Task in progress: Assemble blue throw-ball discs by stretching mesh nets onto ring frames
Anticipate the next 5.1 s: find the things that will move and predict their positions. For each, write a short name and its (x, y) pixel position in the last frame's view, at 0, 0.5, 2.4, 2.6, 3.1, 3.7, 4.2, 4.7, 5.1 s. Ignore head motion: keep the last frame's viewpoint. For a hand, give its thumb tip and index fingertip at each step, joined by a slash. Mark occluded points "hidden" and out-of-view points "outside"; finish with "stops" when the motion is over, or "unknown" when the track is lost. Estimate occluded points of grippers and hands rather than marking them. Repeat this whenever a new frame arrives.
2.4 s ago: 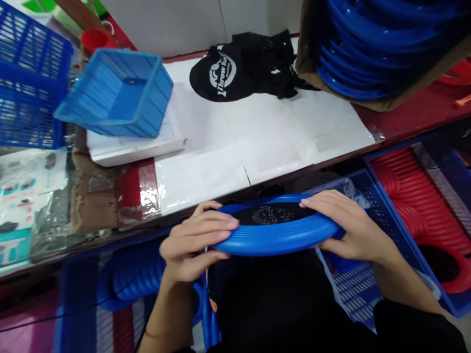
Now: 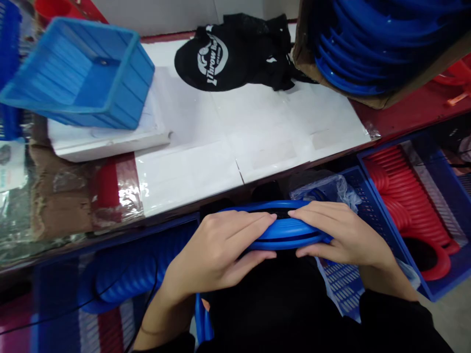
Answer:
blue throw-ball disc with black mesh: (280, 226) (266, 228) (246, 220) (244, 202) (255, 216) (281, 233) (282, 202) (282, 219) (282, 219)
left hand: (272, 254)/(283, 222) (244, 255)/(252, 221) unknown
right hand: (297, 254)/(285, 215) (296, 254)/(285, 215) (293, 228)/(290, 191) (299, 201)/(296, 178) (295, 227)/(295, 198) (290, 252)/(286, 217) (291, 210)/(288, 192) (303, 236)/(297, 205) (312, 235)/(303, 210)

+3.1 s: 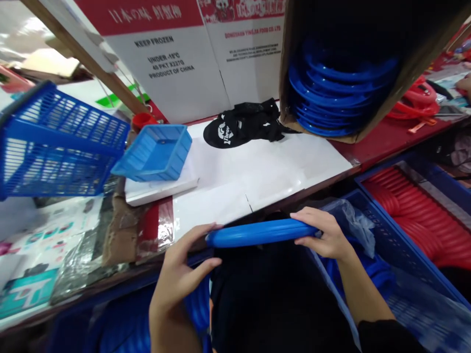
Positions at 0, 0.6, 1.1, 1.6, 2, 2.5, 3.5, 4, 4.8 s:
blue throw-ball disc with black mesh: (261, 233) (282, 245) (280, 220) (282, 234) (283, 235) (283, 226) (264, 234) (264, 234) (281, 229)
left hand: (222, 251)/(218, 225) (277, 257)/(281, 233) (280, 226)/(280, 211) (265, 249)/(268, 228) (267, 253)/(269, 229) (264, 229)/(264, 217) (216, 262)/(214, 239) (216, 257)/(213, 237) (182, 224)/(206, 206)
right hand: (294, 241)/(289, 216) (291, 261)/(285, 232) (288, 226)/(285, 212) (300, 248)/(293, 222) (309, 247)/(298, 226) (305, 227)/(299, 211) (311, 217)/(309, 202) (311, 217)/(309, 202) (331, 191)/(318, 185)

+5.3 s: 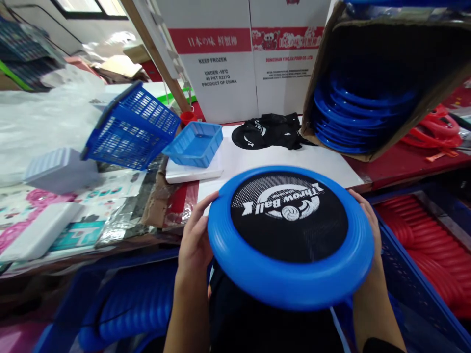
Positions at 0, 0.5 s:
blue throw-ball disc with black mesh: (291, 233) (266, 260)
left hand: (203, 212)/(214, 195) (211, 299)/(215, 268)
right hand: (353, 202)/(345, 192) (307, 222)/(306, 213)

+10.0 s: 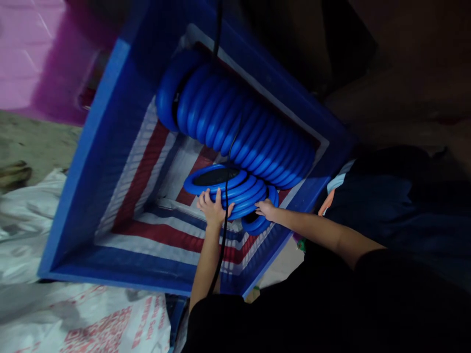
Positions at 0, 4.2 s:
left hand: (232, 200)/(218, 188) (290, 180)/(280, 175)

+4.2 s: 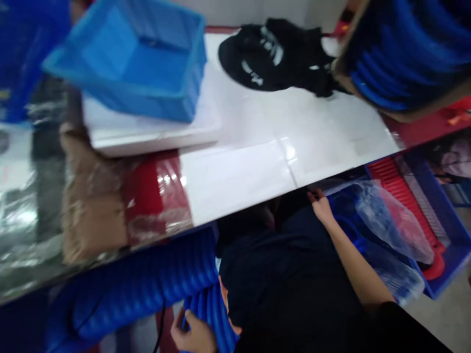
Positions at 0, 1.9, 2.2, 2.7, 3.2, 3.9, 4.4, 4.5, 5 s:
blue plastic ring frame: hidden (362, 185) (317, 155) (299, 172) (294, 170) (309, 159) stops
black printed mesh net: hidden (260, 50) (260, 50) (253, 47) (317, 50) (316, 100) (322, 123) (318, 116) (304, 73)
left hand: (186, 301)/(186, 297) (350, 70)/(333, 103) (308, 102)/(291, 92) (266, 123)/(280, 105) (264, 115)/(275, 102) (318, 60)/(304, 92) (316, 124)/(303, 117) (322, 114)/(311, 117) (329, 81)/(306, 84)
right hand: (310, 191)/(307, 189) (329, 205)/(326, 198) (298, 186)/(294, 173) (273, 75)/(276, 70) outside/(350, 9) (316, 29)/(315, 49) (301, 77)/(302, 87) (314, 62)/(302, 77) (314, 75)/(294, 90)

